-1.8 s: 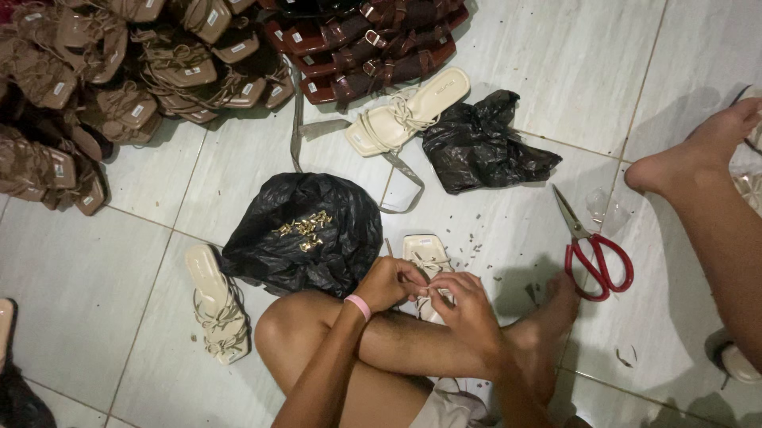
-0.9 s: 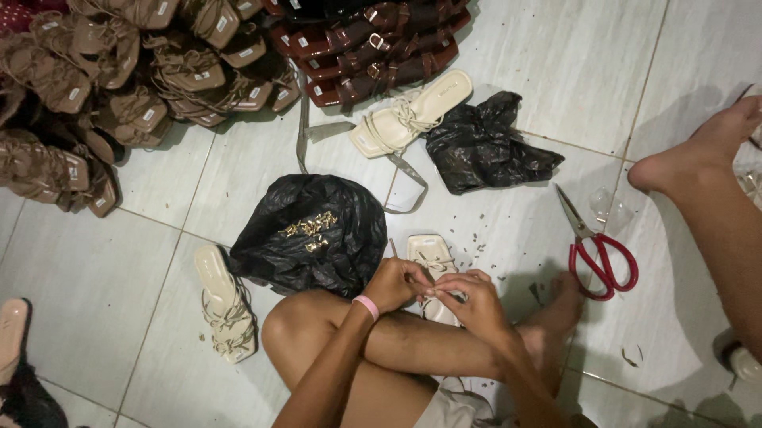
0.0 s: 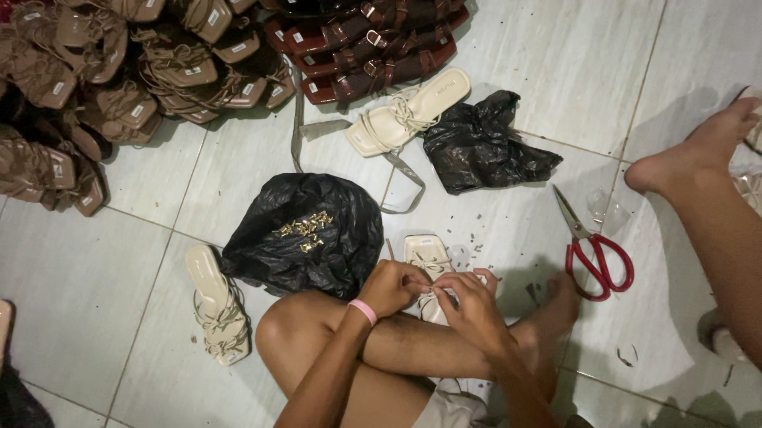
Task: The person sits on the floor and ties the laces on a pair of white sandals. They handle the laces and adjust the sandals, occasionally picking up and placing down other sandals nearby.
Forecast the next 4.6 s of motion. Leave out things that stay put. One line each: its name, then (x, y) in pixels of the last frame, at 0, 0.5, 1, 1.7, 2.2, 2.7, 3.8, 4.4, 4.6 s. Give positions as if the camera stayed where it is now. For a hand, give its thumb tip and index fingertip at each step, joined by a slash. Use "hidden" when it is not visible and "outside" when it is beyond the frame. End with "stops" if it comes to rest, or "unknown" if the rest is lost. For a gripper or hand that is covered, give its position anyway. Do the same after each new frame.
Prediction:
left hand: (427, 289)/(428, 284) (424, 286)/(425, 282) (425, 288)/(425, 283) (423, 289)/(423, 285) (422, 289)/(420, 285) (418, 287)/(421, 284) (438, 304)/(436, 298) (443, 307)/(443, 298) (448, 301)/(445, 299)
right hand: (438, 291)/(438, 286) (435, 297)/(438, 285) (434, 291)/(435, 286) (433, 291)/(435, 284) (430, 295)/(435, 279) (431, 291)/(433, 282) (453, 289)/(450, 287) stops

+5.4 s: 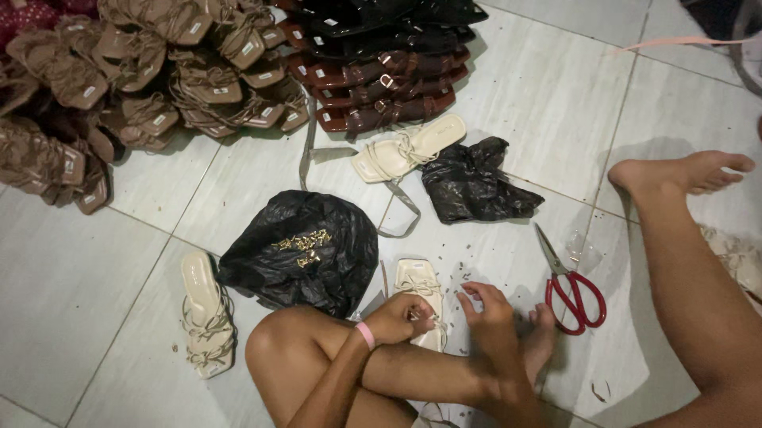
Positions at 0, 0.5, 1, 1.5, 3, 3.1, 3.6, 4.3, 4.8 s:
cream lace-up sandal: (420, 304) (421, 303) (423, 305) (425, 308) (419, 305) (419, 306) (419, 306) (410, 299) (416, 279)
right hand: (462, 294)/(468, 284) (483, 293)/(485, 280) (473, 290)/(477, 281) (469, 290)/(471, 284) (442, 320)/(441, 314) (443, 323)/(442, 316) (441, 319)/(440, 314) (447, 297)/(445, 291) (319, 244)/(323, 227)

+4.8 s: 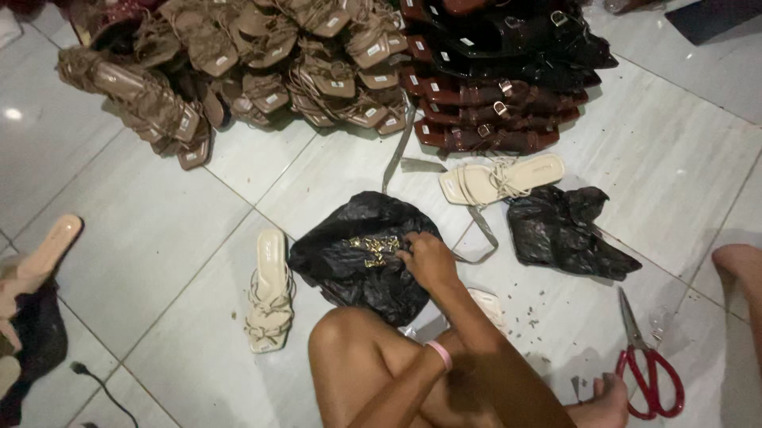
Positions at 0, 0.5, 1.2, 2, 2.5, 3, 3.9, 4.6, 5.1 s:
cream lace-up sandal: (482, 311) (482, 322) (481, 339) stops
left hand: (492, 353)/(496, 347) (493, 354)/(496, 346) (504, 356)/(505, 358) (503, 358)/(508, 360) (503, 356)/(508, 358) (503, 360)/(507, 363) (509, 365)/(510, 361) stops
right hand: (399, 253)/(406, 238) (417, 247)/(417, 240) (519, 364)/(511, 356) (516, 365)/(513, 354) (515, 364)/(513, 351) (520, 365)/(516, 355) (520, 366)/(516, 357) (518, 362)/(513, 354) (510, 359)/(506, 354)

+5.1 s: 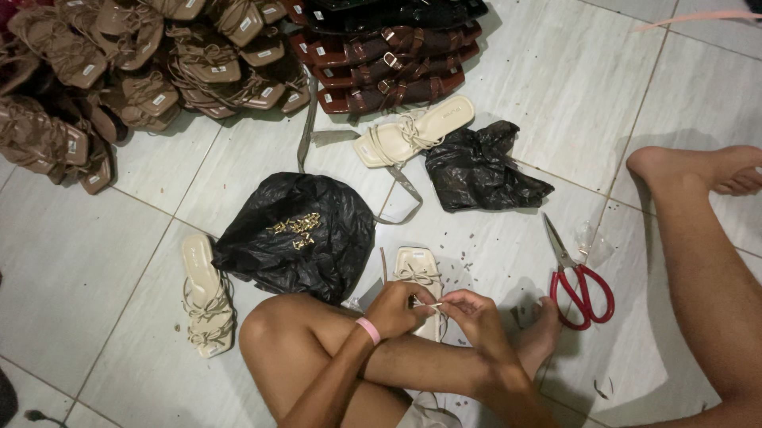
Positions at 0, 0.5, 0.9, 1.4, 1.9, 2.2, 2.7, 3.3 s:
left hand: (431, 311)/(433, 304) (435, 308)/(433, 299) (437, 312)/(434, 302) (420, 300)/(417, 296) (419, 301)/(416, 296) (416, 298)/(413, 293) (367, 275)/(368, 269) (304, 235)/(299, 232)
right hand: (443, 306)/(440, 302) (447, 306)/(442, 299) (446, 305)/(439, 298) (447, 305)/(443, 301) (451, 303)/(442, 295) (449, 300)/(441, 295) (463, 291)/(454, 289) (489, 276)/(492, 268)

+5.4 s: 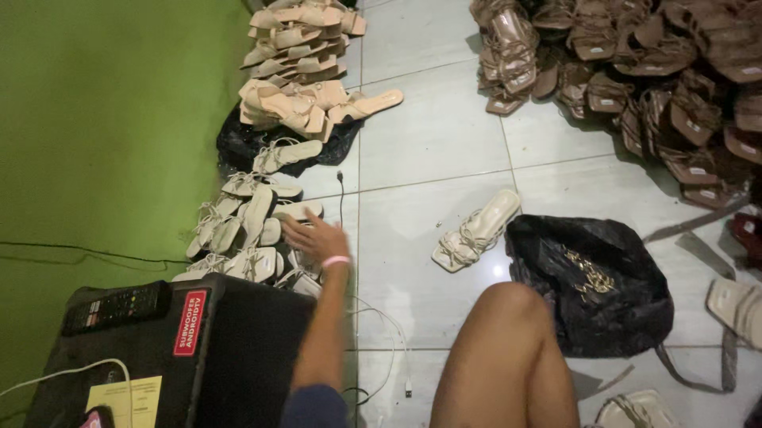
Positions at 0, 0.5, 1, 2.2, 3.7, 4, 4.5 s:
cream lace-up sandal: hidden hidden hidden (592, 161) (481, 189) (481, 188) (477, 194)
left hand: (332, 220)/(298, 205) (283, 224)/(246, 206) (282, 226)/(247, 202) (491, 289)/(520, 274) (430, 253)/(412, 235) (429, 256)/(412, 241) (429, 253)/(412, 235)

